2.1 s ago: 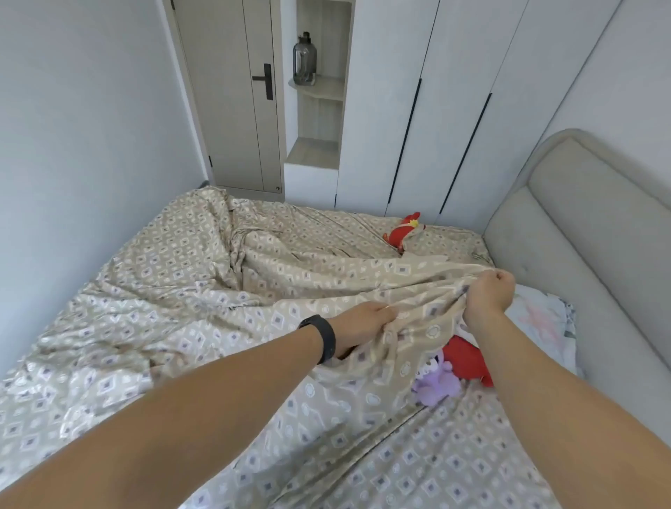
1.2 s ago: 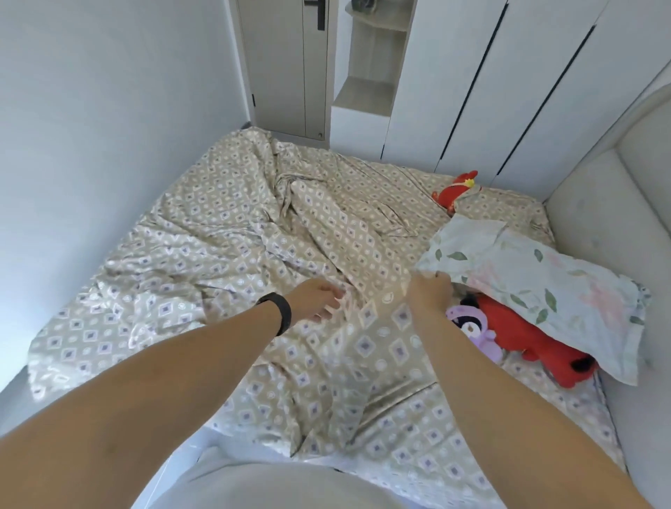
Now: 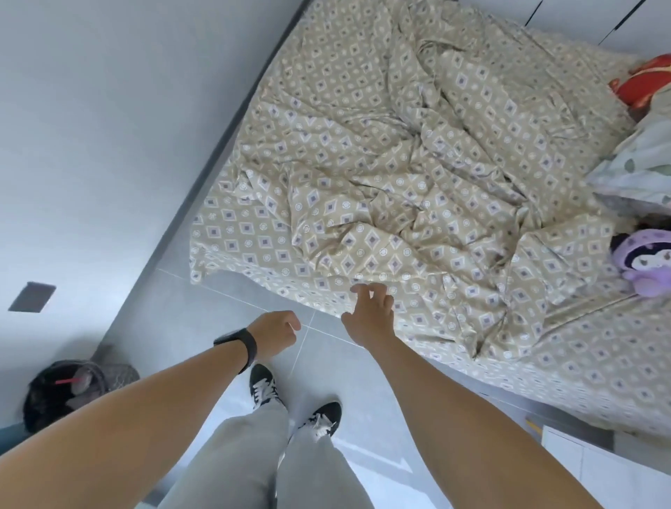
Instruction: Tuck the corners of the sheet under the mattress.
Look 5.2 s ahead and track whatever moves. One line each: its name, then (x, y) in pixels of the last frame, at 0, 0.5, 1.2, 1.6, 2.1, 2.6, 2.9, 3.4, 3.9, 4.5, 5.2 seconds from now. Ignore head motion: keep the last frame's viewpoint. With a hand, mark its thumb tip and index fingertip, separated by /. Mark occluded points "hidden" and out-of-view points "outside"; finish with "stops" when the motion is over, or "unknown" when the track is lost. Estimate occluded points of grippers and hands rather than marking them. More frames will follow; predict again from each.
beige diamond-patterned sheet: (404, 157) (371, 186) (360, 174) (351, 196) (333, 204) (348, 213) (337, 215) (343, 210) (343, 224) (338, 218) (318, 195)
left hand: (287, 333)/(298, 331) (295, 257)/(286, 237) (285, 216)/(268, 208) (280, 238)/(283, 232) (236, 247)/(234, 241) (221, 253)/(208, 246) (252, 262)/(256, 248) (320, 304)/(316, 296) (312, 313)/(309, 309) (303, 282)/(293, 288) (198, 228)/(202, 218)
right hand: (349, 318)/(352, 291) (313, 269)/(312, 252) (328, 238)/(333, 237) (320, 257)/(318, 275) (305, 268)/(307, 259) (307, 279)/(307, 273) (290, 307)/(293, 278) (340, 291)/(342, 291) (326, 308)/(328, 313) (305, 292)/(309, 293) (223, 242)/(222, 223)

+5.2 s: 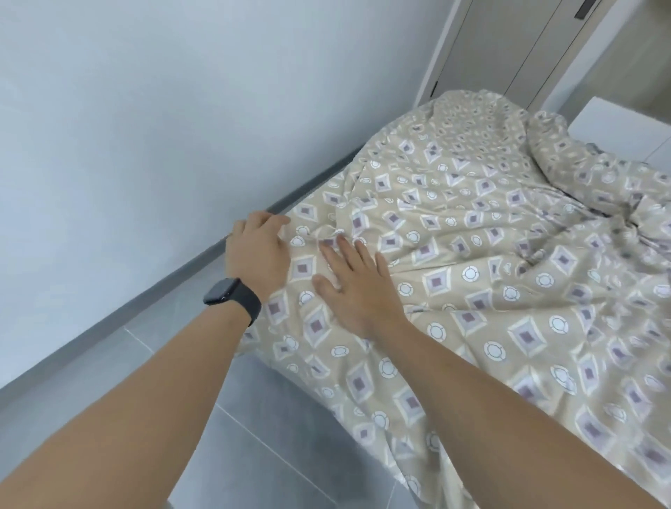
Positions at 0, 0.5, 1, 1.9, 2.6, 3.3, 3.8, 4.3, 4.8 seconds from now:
beige diamond-patterned sheet: (508, 241) (516, 224) (515, 227) (504, 250) (584, 283) outside outside outside outside
left hand: (275, 239)/(288, 226) (286, 241)/(266, 261) (165, 246)/(150, 260) (306, 267)/(312, 246) (566, 377)/(548, 326) outside outside outside outside
right hand: (320, 276)/(326, 242) (347, 254)/(351, 236) (330, 222)/(334, 216) (307, 242)/(313, 209) (572, 356)/(578, 326) outside outside outside outside

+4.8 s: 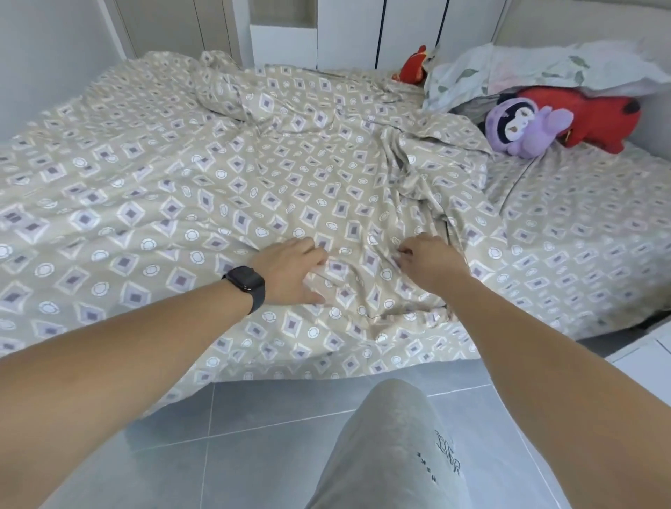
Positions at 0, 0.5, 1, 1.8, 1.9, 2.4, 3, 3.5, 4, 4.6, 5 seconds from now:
beige diamond-patterned sheet: (246, 178) (242, 175) (250, 170) (284, 169) (281, 172) (281, 174) (257, 167) (257, 185) (229, 183) (213, 194) (211, 188)
left hand: (323, 293)/(321, 262) (319, 316)/(310, 315) (379, 298)/(395, 252) (417, 291)/(442, 248) (419, 291)/(442, 249) (441, 277)/(453, 252) (406, 255)/(416, 242) (229, 231)/(237, 225) (91, 216)/(88, 217) outside (26, 253)/(22, 222)
right hand: (401, 255)/(401, 251) (473, 283)/(458, 287) (464, 262)/(477, 262) (487, 228)/(505, 214) (485, 229)/(491, 222) (516, 222)/(516, 227) (462, 226)/(466, 249) (373, 149)/(379, 161) (80, 285)/(97, 292) (197, 227)/(204, 211) (231, 244)/(241, 222)

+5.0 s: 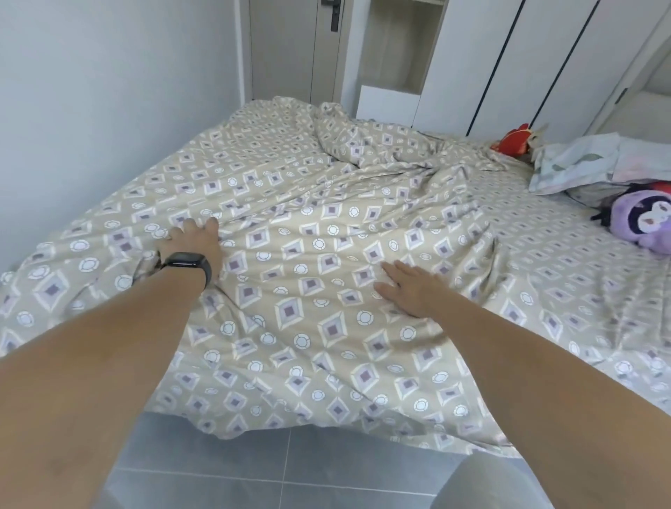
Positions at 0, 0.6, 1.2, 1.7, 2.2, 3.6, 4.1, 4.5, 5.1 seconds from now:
beige diamond-patterned sheet: (309, 220) (291, 214) (276, 169) (327, 226) stops
left hand: (202, 258)/(204, 230) (100, 258)/(87, 254) (152, 266)/(173, 228) outside outside outside outside outside (264, 34)/(263, 45)
right hand: (379, 288)/(383, 266) (279, 266)/(295, 242) (272, 249)/(268, 236) outside outside outside outside outside (288, 59)/(285, 68)

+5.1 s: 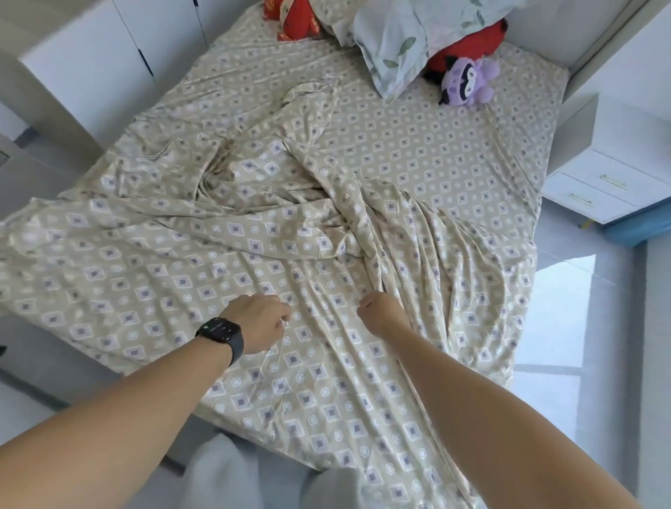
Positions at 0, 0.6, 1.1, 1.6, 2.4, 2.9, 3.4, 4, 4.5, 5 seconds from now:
beige diamond-patterned sheet: (273, 268) (279, 274) (268, 280) (282, 291) (280, 296) (275, 284) (284, 285) (253, 265) (229, 270) (212, 290)
left hand: (277, 318)/(282, 323) (260, 319)/(266, 324) (325, 293)/(370, 250) (375, 328)/(395, 319) (283, 280)/(249, 244) (233, 242)/(200, 220) (170, 222)/(138, 212) (93, 238)/(84, 213) (44, 174)/(26, 155) outside
right hand: (368, 311)/(362, 315) (370, 271)/(366, 280) (398, 337)/(415, 347) (431, 356)/(463, 396) (305, 290)/(305, 280) (284, 245)/(286, 261) (294, 282)/(311, 271) (136, 206)/(130, 224) (188, 267)/(184, 290) outside

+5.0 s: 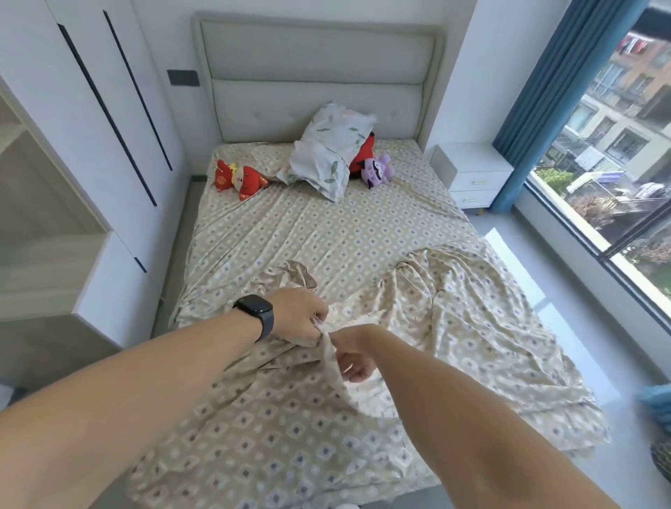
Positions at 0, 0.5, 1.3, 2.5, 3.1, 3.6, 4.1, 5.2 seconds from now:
beige diamond-patterned sheet: (351, 383) (248, 390) (133, 390) (7, 350) (17, 354) (38, 359) (59, 348) (125, 316)
left hand: (314, 331)/(303, 319) (206, 365)/(213, 360) (122, 362)/(118, 349) (65, 257)/(42, 252) (56, 269)/(43, 256) (94, 303)/(121, 280) (86, 191)/(101, 189) (144, 235)/(149, 234)
right hand: (319, 347)/(332, 368) (264, 328)/(255, 349) (148, 356)/(134, 361) (25, 280)/(23, 281) (52, 287)/(111, 268) (59, 249)/(60, 240) (107, 331)/(87, 328) (142, 241)/(168, 227)

